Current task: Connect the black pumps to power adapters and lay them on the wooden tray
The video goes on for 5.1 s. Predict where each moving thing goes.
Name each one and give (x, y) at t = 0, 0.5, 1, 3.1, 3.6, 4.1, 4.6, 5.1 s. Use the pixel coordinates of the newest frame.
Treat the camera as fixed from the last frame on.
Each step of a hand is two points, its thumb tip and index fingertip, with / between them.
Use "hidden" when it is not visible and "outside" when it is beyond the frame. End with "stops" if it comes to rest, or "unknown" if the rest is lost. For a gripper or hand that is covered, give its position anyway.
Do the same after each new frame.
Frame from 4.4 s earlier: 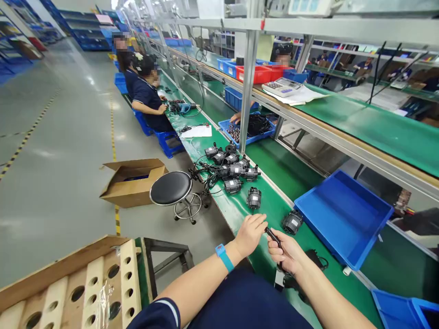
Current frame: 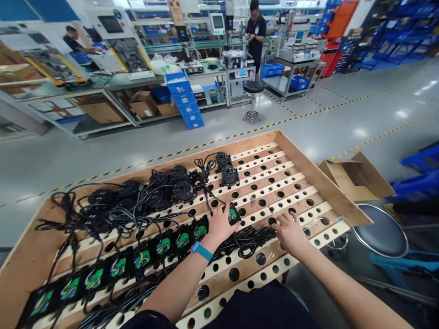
black pump with cord: hidden outside outside outside (248, 158) (246, 157) stops
power adapter with green circuit board: hidden hidden hidden hidden hidden (277, 226) (298, 237) (257, 209)
right hand: (279, 229)/(275, 230) outside outside outside (248, 150)/(247, 156) unknown

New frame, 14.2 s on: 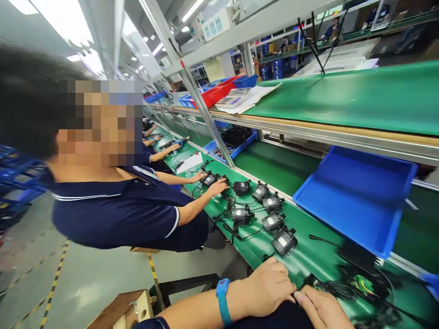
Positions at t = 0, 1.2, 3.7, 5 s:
black pump with cord: (284, 241) (290, 237) hidden outside
power adapter with green circuit board: (316, 285) (307, 269) outside outside
left hand: (299, 306)/(292, 293) (329, 295)/(323, 289) outside outside
right hand: (295, 294)/(304, 315) (304, 218)/(297, 223) unknown

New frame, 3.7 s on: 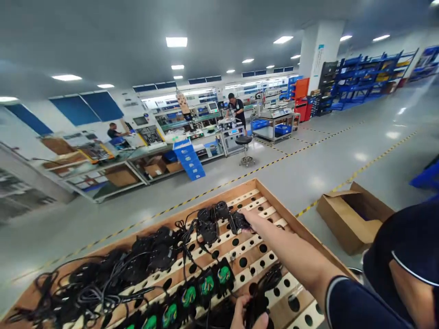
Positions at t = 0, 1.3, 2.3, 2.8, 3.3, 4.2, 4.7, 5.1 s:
power adapter with green circuit board: (257, 309) (257, 294) (247, 259) hidden hidden hidden hidden hidden
left hand: (264, 307)/(253, 294) (263, 283)/(253, 283) (257, 267)/(247, 249) unknown

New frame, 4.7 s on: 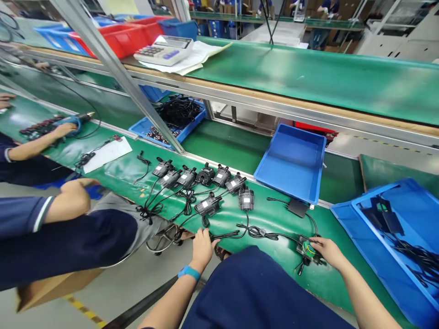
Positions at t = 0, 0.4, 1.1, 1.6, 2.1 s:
power adapter with green circuit board: (309, 250) (308, 247) (305, 243) (328, 248) hidden
left hand: (216, 239)/(209, 232) (208, 246)/(208, 244) (215, 232)/(216, 229) (232, 234)/(237, 231) (247, 246)/(251, 240)
right hand: (309, 241)/(307, 239) (249, 237)/(246, 227) (328, 254)/(322, 265) (335, 232)/(332, 229) (263, 247)/(259, 245)

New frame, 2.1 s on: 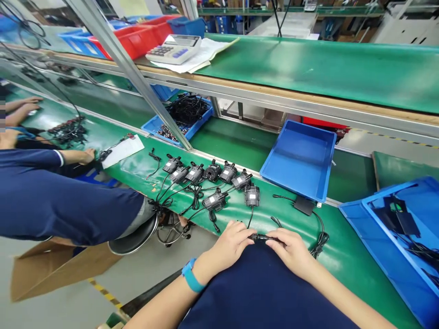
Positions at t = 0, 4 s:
black pump with cord: (252, 196) (243, 201)
left hand: (252, 240)/(256, 234) (260, 224)/(258, 220)

